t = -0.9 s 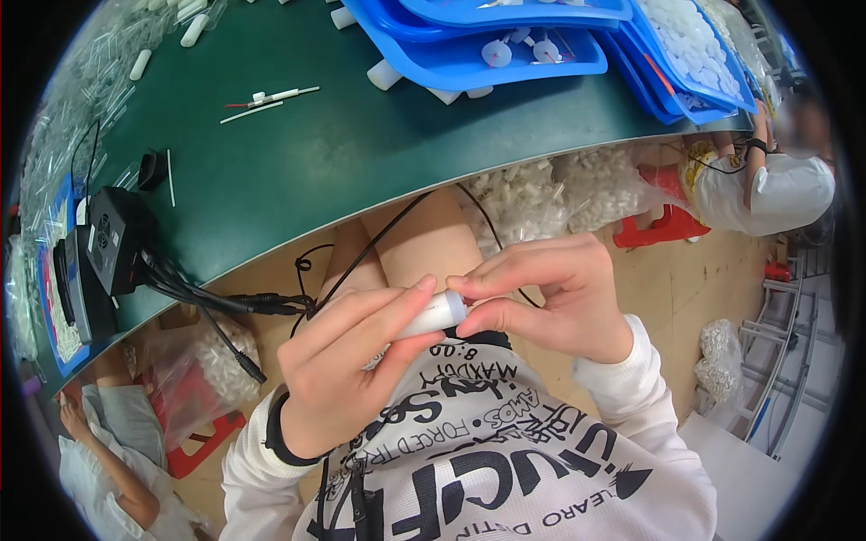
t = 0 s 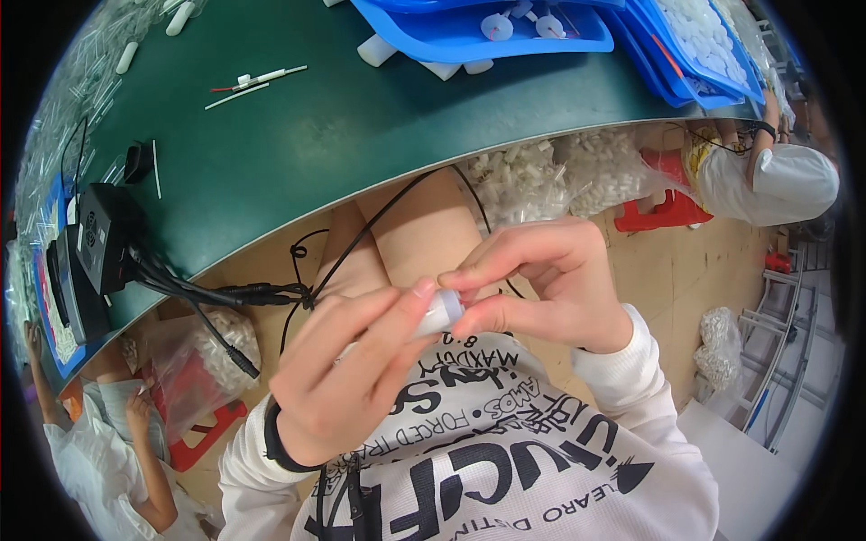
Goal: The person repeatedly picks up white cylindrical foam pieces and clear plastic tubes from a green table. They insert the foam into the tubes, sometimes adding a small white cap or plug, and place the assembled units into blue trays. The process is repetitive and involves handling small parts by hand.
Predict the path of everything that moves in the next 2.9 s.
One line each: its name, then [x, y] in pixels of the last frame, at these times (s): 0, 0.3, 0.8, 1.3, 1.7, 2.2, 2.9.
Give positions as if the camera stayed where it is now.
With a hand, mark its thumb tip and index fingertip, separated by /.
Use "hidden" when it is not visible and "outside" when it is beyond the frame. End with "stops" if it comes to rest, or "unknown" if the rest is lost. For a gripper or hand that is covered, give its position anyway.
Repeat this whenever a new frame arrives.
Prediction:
white cylinder with translucent cap and red wire: [430, 316] [435, 321] [420, 310] [425, 317] [412, 276] [422, 285] [503, 191]
left hand: [418, 329]/[424, 282] [425, 337]/[426, 289] [416, 333]/[430, 298] [432, 330]/[437, 317] [415, 295]/[432, 287] [427, 305]/[418, 262] [425, 297]/[431, 247]
right hand: [460, 322]/[456, 292] [467, 324]/[460, 290] [502, 309]/[483, 249] [465, 318]/[448, 283] [451, 263]/[434, 225] [446, 291]/[428, 241] [522, 202]/[522, 180]

